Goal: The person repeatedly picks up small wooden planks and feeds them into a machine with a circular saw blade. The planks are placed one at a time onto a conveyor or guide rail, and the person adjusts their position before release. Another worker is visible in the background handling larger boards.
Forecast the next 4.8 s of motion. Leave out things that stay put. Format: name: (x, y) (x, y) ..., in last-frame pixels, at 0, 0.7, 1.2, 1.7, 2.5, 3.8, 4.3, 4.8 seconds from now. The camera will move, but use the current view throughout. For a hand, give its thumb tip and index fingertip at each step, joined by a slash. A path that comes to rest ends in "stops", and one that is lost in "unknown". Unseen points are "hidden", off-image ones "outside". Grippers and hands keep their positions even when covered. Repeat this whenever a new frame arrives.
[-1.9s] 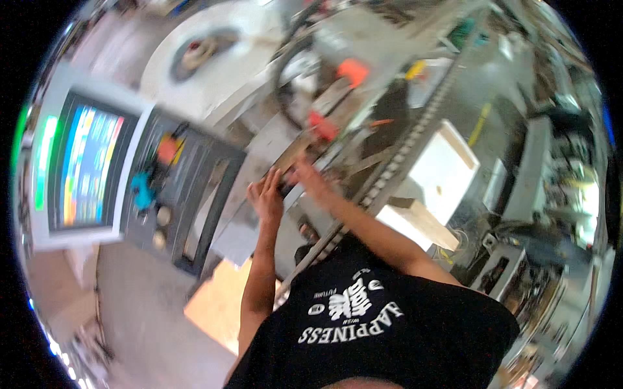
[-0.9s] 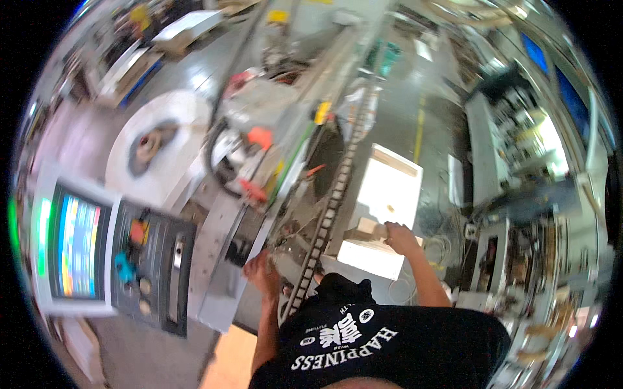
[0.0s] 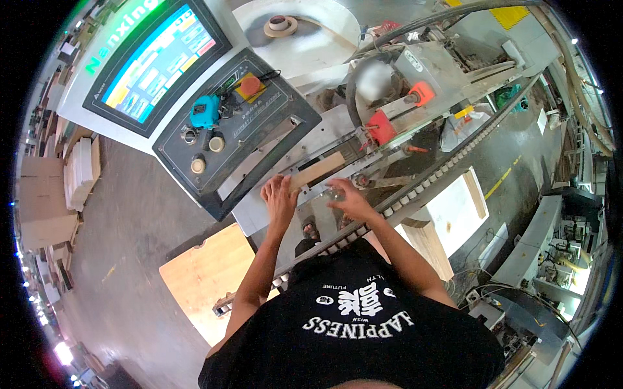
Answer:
small wooden plank: (316, 170) (313, 161) (329, 151) (352, 139) hidden hidden hidden hidden
small wooden plank: (439, 250) (439, 250) (439, 250) (431, 237) (417, 215) (315, 159) (329, 151) (348, 143)
left hand: (298, 190)/(289, 177) (281, 190)/(286, 179) (305, 174)/(314, 163) (334, 155)/(338, 146) (381, 217)/(391, 199) (281, 189)/(286, 180) (306, 170)/(311, 153) (333, 157)/(329, 141)
right hand: (329, 201)/(329, 182) (310, 177)/(309, 162) (339, 160)/(338, 148) (398, 223)/(406, 193) (406, 222)/(412, 202) (327, 162)/(317, 157) (338, 157)/(335, 154) (408, 200)/(419, 187)

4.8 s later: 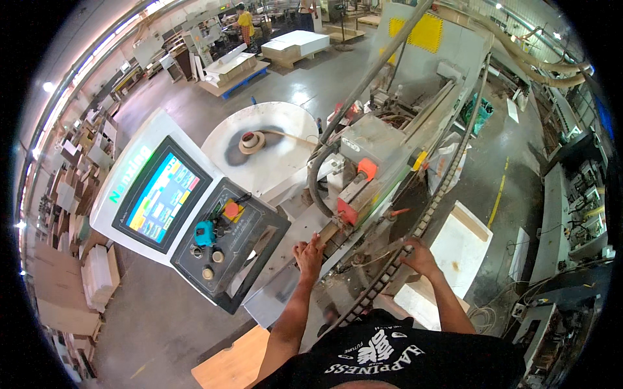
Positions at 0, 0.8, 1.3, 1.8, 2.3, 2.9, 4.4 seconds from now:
small wooden plank: (443, 296) (434, 271) (343, 273) (301, 258) (302, 258) (322, 238) hidden
small wooden plank: hidden hidden (441, 293) (441, 293) (441, 293) (441, 293) (403, 272)
left hand: (322, 247)/(314, 235) (345, 278)/(343, 269) (326, 291)/(320, 277) (293, 279)/(281, 273) (280, 290)/(281, 282) (312, 259)/(315, 248) (377, 290)/(373, 268)
right hand: (398, 261)/(405, 245) (426, 279)/(428, 262) (340, 286)/(336, 271) (307, 267)/(311, 262) (302, 261)/(304, 260) (325, 247)/(326, 241) (390, 282)/(386, 270)

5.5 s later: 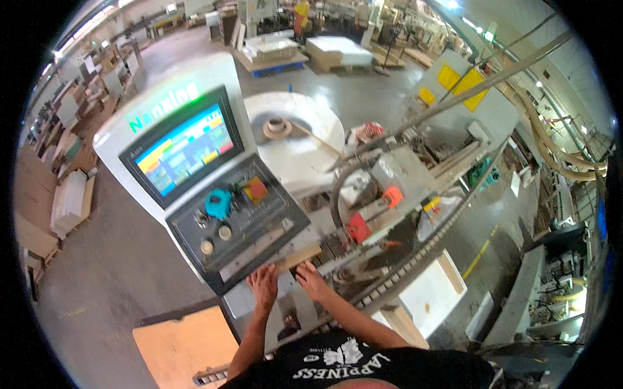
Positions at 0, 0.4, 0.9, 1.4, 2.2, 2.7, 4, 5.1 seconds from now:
small wooden plank: (295, 260) (296, 260) (319, 247) (331, 240) hidden hidden hidden hidden
small wooden plank: (411, 328) (411, 328) (411, 328) (411, 328) (417, 325) (357, 294) (308, 251) hidden
left hand: (276, 274)/(274, 264) (266, 281)/(271, 272) (290, 272)/(300, 260) (320, 249)/(321, 241) (291, 273)/(287, 264) (344, 302)/(346, 285) (274, 274)/(281, 265) (273, 267)/(264, 252)
right hand: (305, 263)/(302, 259) (305, 263)/(308, 260) (320, 259)/(327, 250) (357, 285)/(362, 268) (412, 331)/(420, 320) (355, 304)/(354, 284) (304, 265)/(301, 255) (349, 290)/(355, 293)

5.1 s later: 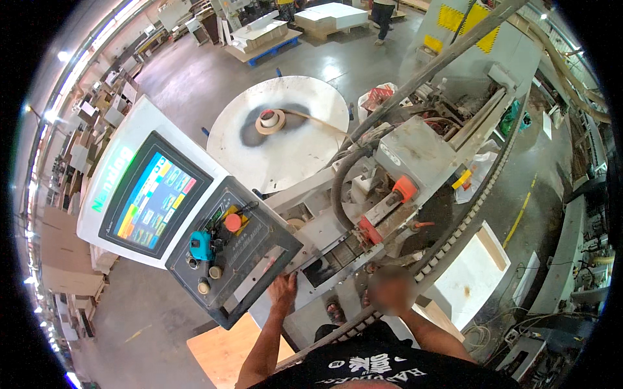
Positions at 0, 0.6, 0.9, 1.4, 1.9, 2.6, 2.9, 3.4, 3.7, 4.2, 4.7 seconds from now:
left hand: (294, 276)/(282, 263) (286, 292)/(277, 284) (287, 298)/(280, 292) (291, 296)/(285, 290) (291, 295)/(286, 291) (290, 289)/(281, 278) (291, 285)/(278, 272) (291, 285)/(283, 280) (289, 284)/(281, 280) (288, 283)/(276, 268) (284, 282)/(275, 265)
right hand: (376, 288)/(385, 288) (386, 292)/(391, 291) (383, 295)/(389, 295) (387, 297)/(393, 292) (390, 294)/(394, 292) (388, 289)/(394, 289) (389, 289)/(393, 288) (389, 286)/(394, 284) stops

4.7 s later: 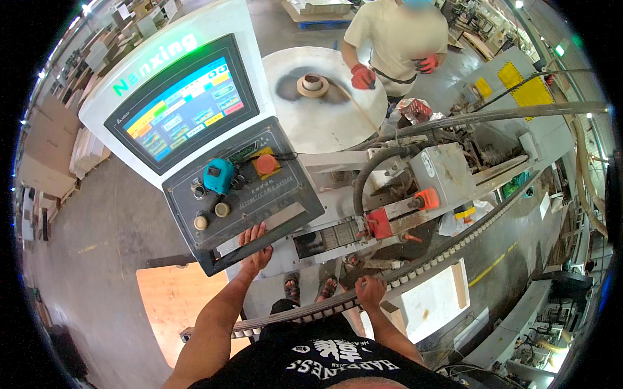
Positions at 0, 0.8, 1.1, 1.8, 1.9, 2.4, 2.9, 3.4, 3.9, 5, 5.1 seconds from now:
small wooden plank: (400, 323) (400, 323) (400, 323) (400, 323) (400, 323) (406, 331) (405, 314) (330, 278) (313, 236) (325, 230) (325, 230)
left hand: (264, 244)/(262, 224) (266, 243)/(263, 224) (265, 243)/(261, 224) (267, 240)/(261, 229) (267, 240)/(261, 228) (267, 241)/(261, 226) (337, 310)/(346, 289) (306, 281)/(308, 265) (287, 249)/(282, 236) (283, 249)/(292, 241) (287, 248)/(296, 240)
right hand: (360, 279)/(363, 280) (359, 278)/(363, 278) (383, 302)/(404, 283) (393, 342)/(411, 325) (393, 341)/(408, 326) (396, 337)/(407, 328) (400, 321)/(408, 309) (329, 286)/(330, 270) (326, 262)/(326, 257) (319, 242)/(317, 234) (325, 240)/(321, 234)

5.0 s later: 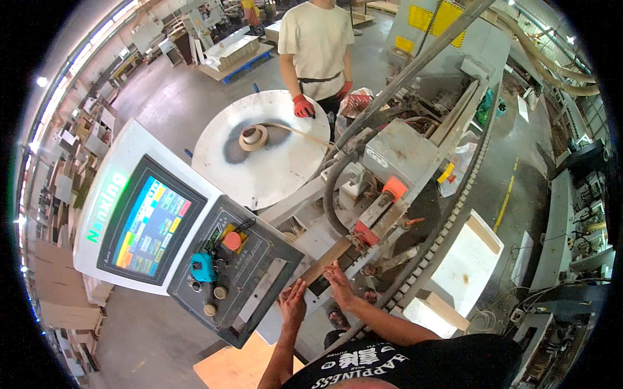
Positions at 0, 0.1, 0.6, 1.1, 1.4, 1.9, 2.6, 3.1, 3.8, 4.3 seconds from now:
small wooden plank: (325, 261) (325, 261) (342, 248) hidden hidden hidden hidden hidden hidden hidden
small wooden plank: (448, 311) (448, 311) (448, 311) (448, 311) (448, 311) (448, 311) (448, 311) (448, 308) (373, 299) (313, 279)
left hand: (300, 293)/(305, 283) (303, 291)/(307, 281) (332, 264)/(335, 251) (305, 290)/(301, 285) (293, 302)/(288, 298) (294, 298)/(287, 291) (294, 298)/(287, 290) (293, 300)/(285, 292) (353, 305)/(351, 289) (301, 298)/(290, 289)
right hand: (326, 273)/(322, 266) (330, 269)/(325, 264) (354, 288)/(355, 279) (377, 286)/(380, 287) (378, 287)/(382, 286) (376, 287)/(382, 283) (442, 331)/(455, 302) (453, 313)/(456, 301) (380, 303)/(376, 286) (336, 288)/(335, 279)

